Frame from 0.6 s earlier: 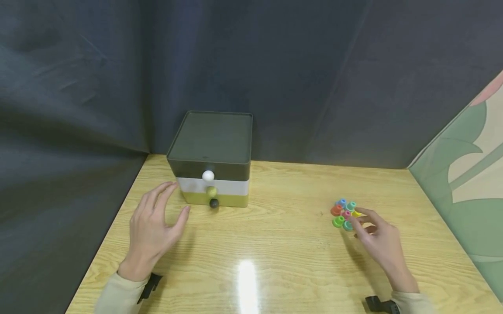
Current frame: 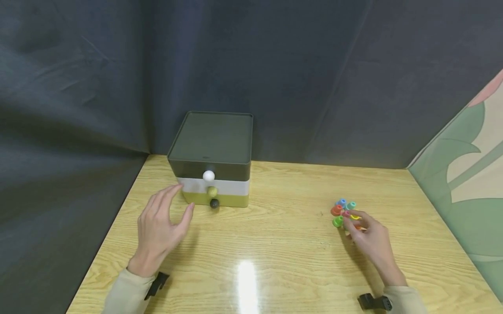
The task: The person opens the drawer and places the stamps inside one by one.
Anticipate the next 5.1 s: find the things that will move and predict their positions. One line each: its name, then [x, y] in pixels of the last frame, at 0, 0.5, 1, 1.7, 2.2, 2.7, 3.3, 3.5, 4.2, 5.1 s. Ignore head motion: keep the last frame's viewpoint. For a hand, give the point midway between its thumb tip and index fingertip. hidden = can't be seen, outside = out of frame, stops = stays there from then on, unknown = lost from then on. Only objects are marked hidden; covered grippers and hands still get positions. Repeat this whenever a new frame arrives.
dark green drawer with white knob: [209, 172] [209, 172] [209, 172] [209, 172] [209, 174] [208, 180] [207, 185] [207, 187] [206, 194] [204, 201]
lime green stamp: [338, 222] [337, 222] [336, 221] [334, 222] [335, 221] [335, 220] [329, 212] [328, 212] [319, 204] [298, 190]
left hand: [193, 195] [199, 187] [210, 181] [216, 178] [215, 180] [214, 187] [213, 193] [212, 195] [210, 204] [208, 210]
right hand: [349, 216] [343, 220] [344, 220] [342, 221] [343, 219] [343, 218] [337, 211] [335, 210] [326, 203] [305, 187]

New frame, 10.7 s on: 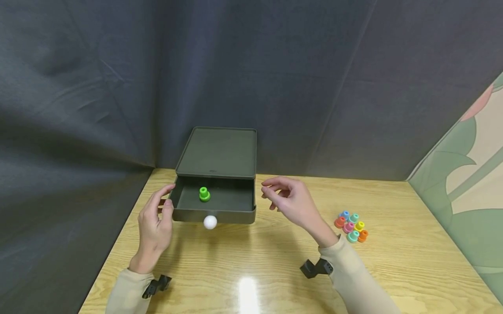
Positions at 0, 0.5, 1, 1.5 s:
right hand: [268, 189] [284, 196] [297, 203] [308, 210]

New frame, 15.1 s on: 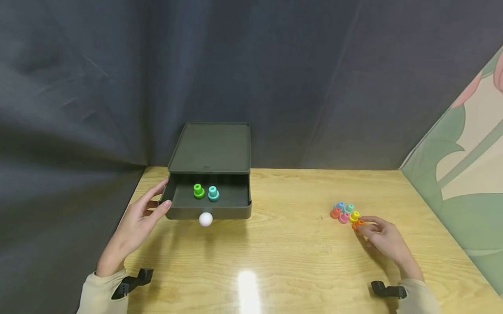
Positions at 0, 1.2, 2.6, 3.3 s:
orange stamp: [358, 225] [352, 221] [289, 187] [255, 174]
right hand: [365, 223] [360, 219] [295, 188] [262, 175]

